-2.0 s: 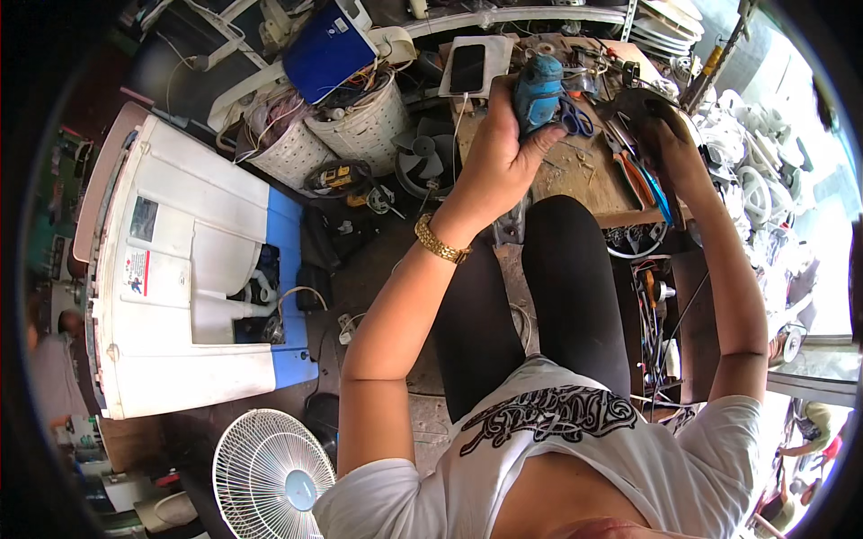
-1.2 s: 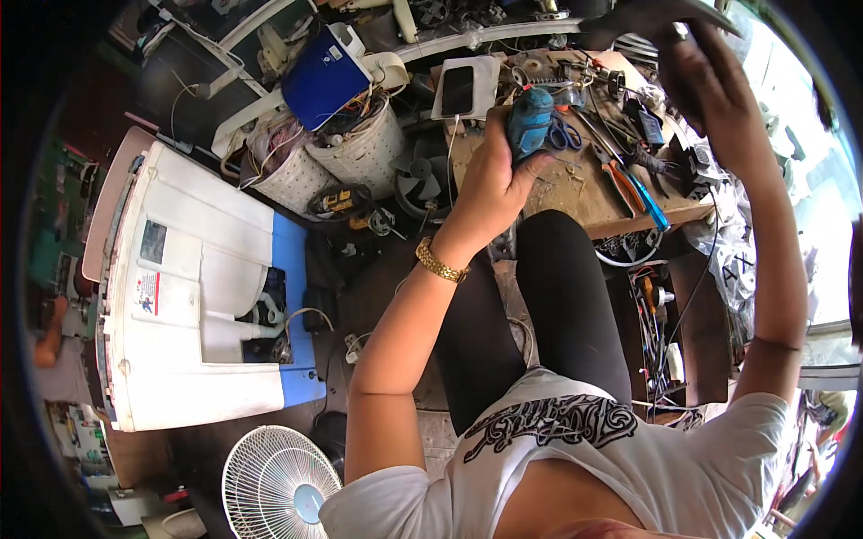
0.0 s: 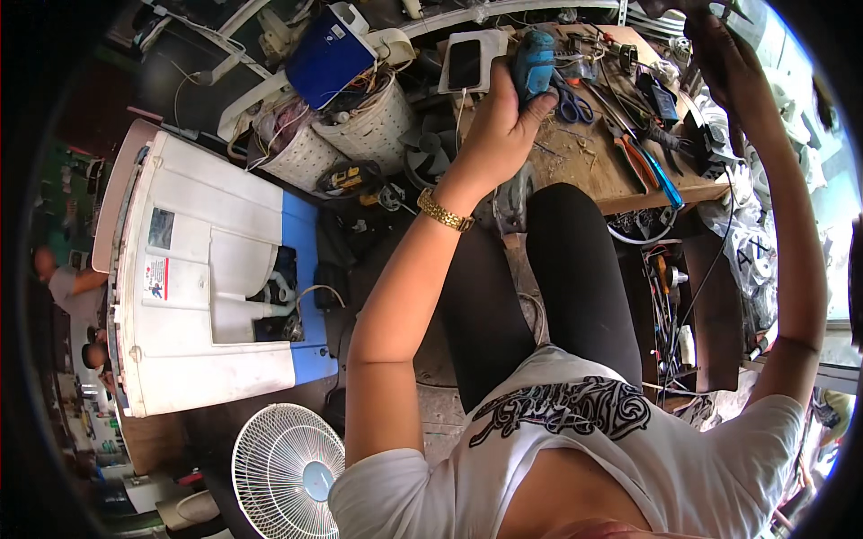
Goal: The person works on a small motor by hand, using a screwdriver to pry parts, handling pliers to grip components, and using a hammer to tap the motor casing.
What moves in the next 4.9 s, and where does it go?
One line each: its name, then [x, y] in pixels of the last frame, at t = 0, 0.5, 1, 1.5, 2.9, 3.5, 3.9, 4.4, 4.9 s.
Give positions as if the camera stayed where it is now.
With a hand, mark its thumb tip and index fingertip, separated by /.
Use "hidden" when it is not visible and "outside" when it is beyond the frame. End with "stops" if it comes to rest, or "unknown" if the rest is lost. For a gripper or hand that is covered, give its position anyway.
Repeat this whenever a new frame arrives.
claw hammer with wooden handle: [709, 47] [697, 60] [686, 71] [678, 71] hidden [745, 51] [716, 45] [696, 32] [687, 46]
screwdriver with thick teal handle: [530, 88] [518, 78] [523, 77] [523, 77] [537, 97] [515, 68] [516, 75] [520, 77] [531, 84]
left hand: [557, 99]/[525, 66] [543, 90]/[519, 62] [550, 86]/[517, 62] [551, 88]/[514, 61] [562, 112]/[519, 71] [544, 76]/[502, 56] [547, 87]/[501, 64] [549, 87]/[506, 62] [558, 94]/[516, 66]
right hand: [706, 31]/[693, 42] [693, 44]/[680, 57] [689, 47]/[676, 63] [685, 50]/[678, 54] outside outside outside outside/[661, 6] outside/[644, 11]

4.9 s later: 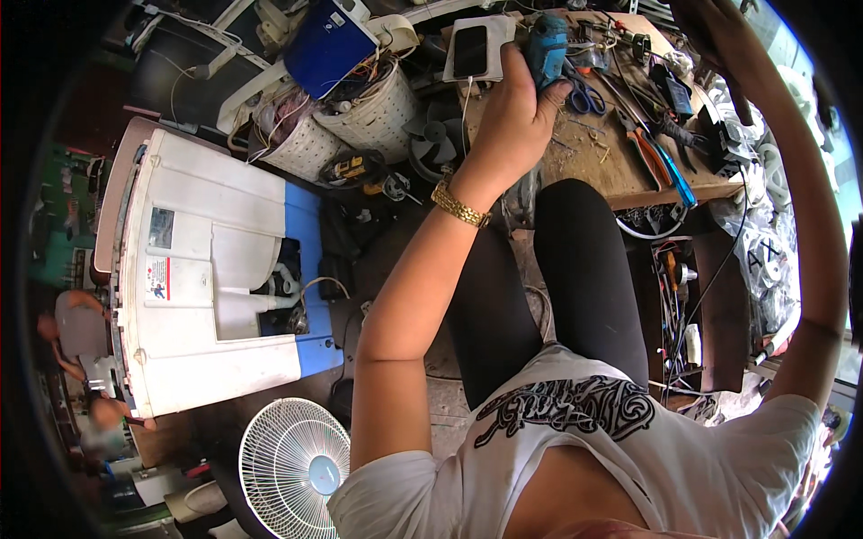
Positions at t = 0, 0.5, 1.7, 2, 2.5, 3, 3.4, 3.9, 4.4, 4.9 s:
claw hammer with wooden handle: [711, 43] [711, 43] [645, 18] [669, 12] [711, 5] [639, 39] [715, 41] [724, 51] [721, 50] [681, 76]
screwdriver with thick teal handle: [542, 75] [545, 74] [544, 87] [541, 84] [514, 74] [578, 124] [648, 113] [660, 129] [634, 123] [571, 135]
left hand: [571, 87]/[526, 56] [575, 88]/[523, 47] [570, 98]/[524, 58] [566, 96]/[522, 55] [545, 89]/[504, 68] [411, 142]/[292, 48] [184, 470]/[94, 407] [215, 468]/[127, 425] [256, 427]/[158, 389] [556, 171]/[535, 85]
right hand: outside/[664, 2] outside outside outside outside outside outside [697, 26]/[699, 25] [690, 22]/[690, 14] [631, 62]/[660, 60]

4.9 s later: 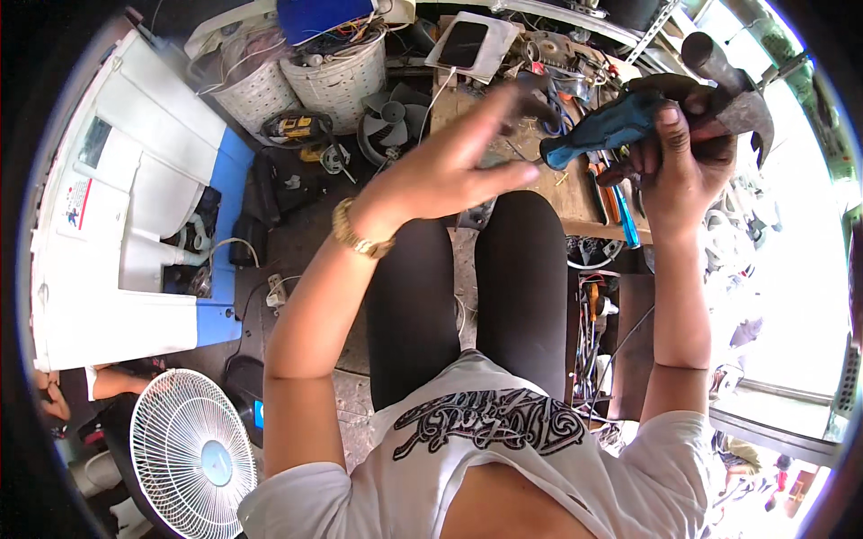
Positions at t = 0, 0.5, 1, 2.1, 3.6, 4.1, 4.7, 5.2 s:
claw hammer with wooden handle: [699, 131] [680, 105] [672, 98] hidden [757, 140] [743, 130] [672, 131] [636, 148]
screwdriver with thick teal handle: [569, 146] [566, 133] [561, 129] [541, 114] [547, 107] [545, 119] [528, 154] [573, 50]
left hand: [544, 175]/[551, 87] [570, 162]/[578, 123] [568, 156]/[578, 109] [548, 145]/[550, 107] [561, 139]/[565, 104] [550, 153]/[556, 116] [525, 186]/[519, 158] [604, 72]/[608, 45]
right hand: [659, 101]/[683, 110] [648, 90]/[664, 88] [644, 85]/[652, 78] [704, 47]/[692, 44] [768, 121]/[740, 116] [751, 116]/[728, 92] [665, 126]/[655, 120] [590, 141]/[604, 115]

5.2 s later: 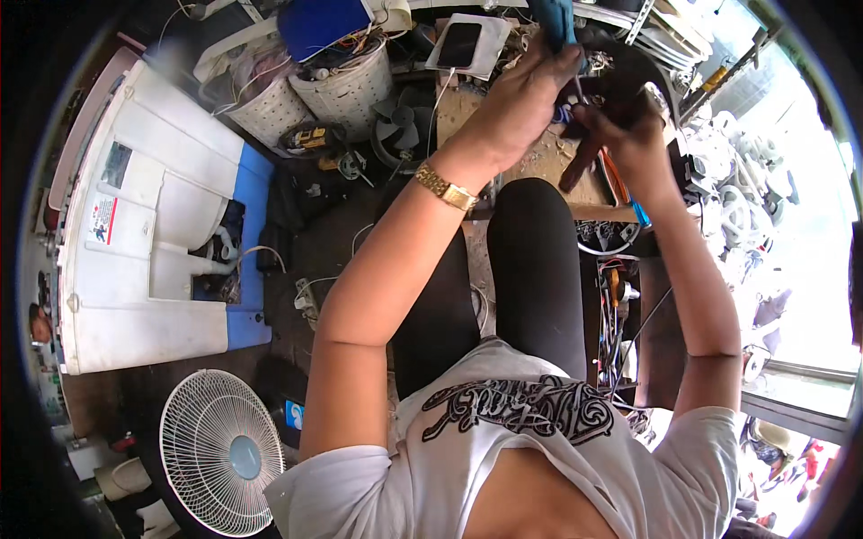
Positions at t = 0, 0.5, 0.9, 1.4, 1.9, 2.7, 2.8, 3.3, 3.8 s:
claw hammer with wooden handle: [614, 119] [566, 156] [559, 160] stops
screwdriver with thick teal handle: [561, 38] [534, 127] stops
long screwdriver with bright blue handle: [626, 182] [626, 182] [626, 182] [629, 162] [574, 252] [579, 253] [581, 253] [590, 223] [598, 216]
small grey metal motor: [481, 199] [477, 168] [478, 162] [472, 162] [485, 166] [483, 164] [483, 165] [479, 157] [475, 157]
left hand: [571, 51]/[578, 26] [453, 184]/[452, 168] [451, 190]/[448, 179] [469, 195]/[457, 153] [474, 199]/[462, 139] [478, 197]/[457, 133] [479, 199]/[463, 139] [484, 196]/[467, 139] [476, 195]/[457, 138]
right hand: [580, 121]/[591, 95] [551, 173]/[567, 154] [567, 166]/[571, 150] [659, 226]/[661, 212] [653, 330]/[644, 307] [665, 336]/[657, 306] [669, 334]/[661, 303] [698, 267]/[677, 274] [712, 283]/[689, 244]

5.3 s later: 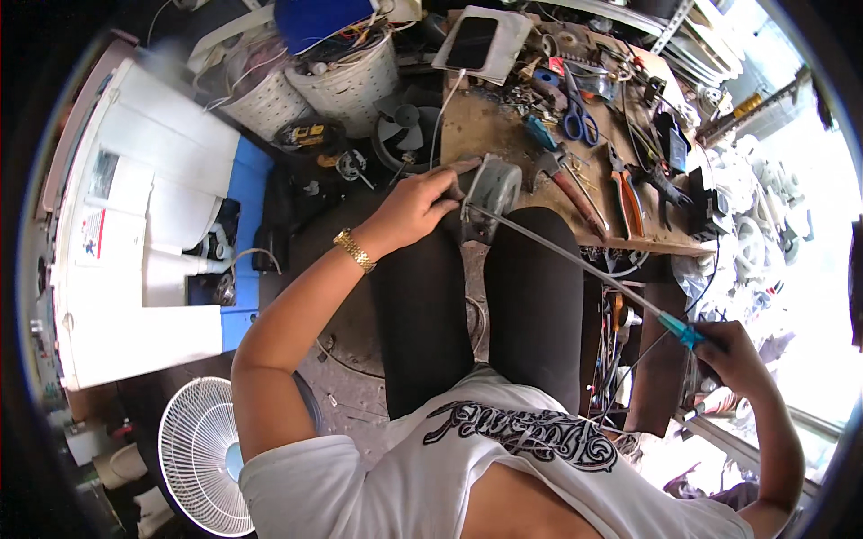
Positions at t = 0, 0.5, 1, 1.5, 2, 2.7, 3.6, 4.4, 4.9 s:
long screwdriver with bright blue handle: [610, 280] [613, 276] [627, 139] [699, 129] [557, 174] [724, 197] [609, 273] [594, 284] [618, 260]
pliers with orange and dark blue handles: [624, 194] [624, 194] [622, 189] [622, 208] [453, 286] [417, 268] [405, 244] [406, 251] [409, 257]
left hand: [454, 205]/[456, 188] [453, 203]/[465, 175] [462, 212]/[457, 191] [568, 277]/[547, 229] [461, 267]/[477, 254] [417, 259]/[427, 268] [422, 232]/[433, 241] [433, 229]/[431, 252] [431, 245]/[434, 258]
right hand: [690, 356]/[688, 336] [699, 357]/[697, 343] [632, 210]/[642, 203] [642, 244]/[657, 228] [497, 320]/[517, 294] [635, 279]/[648, 259] [658, 347]/[658, 324] [673, 346]/[664, 325] [705, 305]/[703, 289]

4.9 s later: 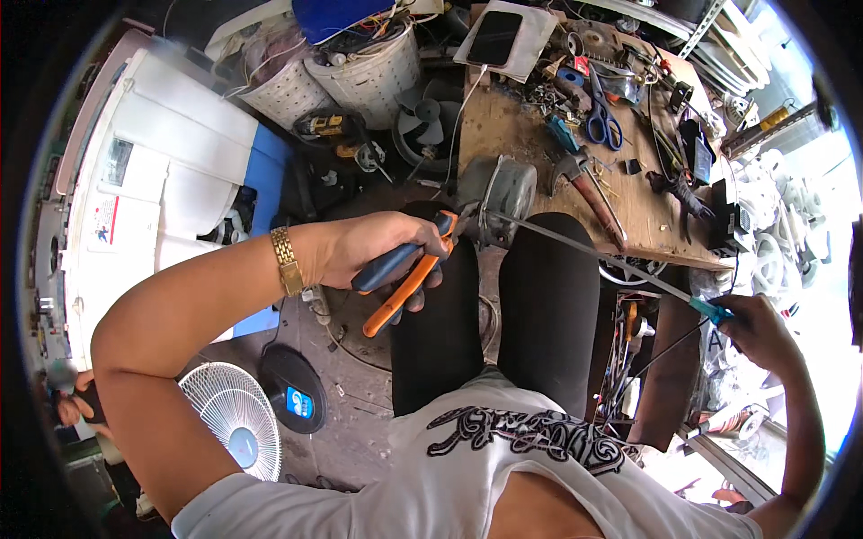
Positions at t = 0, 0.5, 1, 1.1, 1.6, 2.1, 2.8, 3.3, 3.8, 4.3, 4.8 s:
long screwdriver with bright blue handle: [635, 272] [636, 253] [629, 247] [630, 249] [622, 243] [621, 234] [655, 211] [495, 219] [493, 205] [495, 210] [540, 214]
right hand: [719, 326]/[718, 309] [717, 308]/[727, 274] [704, 295]/[707, 276] [702, 289]/[704, 270] [685, 269]/[687, 235] [668, 269]/[673, 241] [652, 228]/[665, 192] [512, 224]/[505, 207] [505, 221]/[505, 199] [512, 222]/[509, 196] [538, 226]/[571, 178]

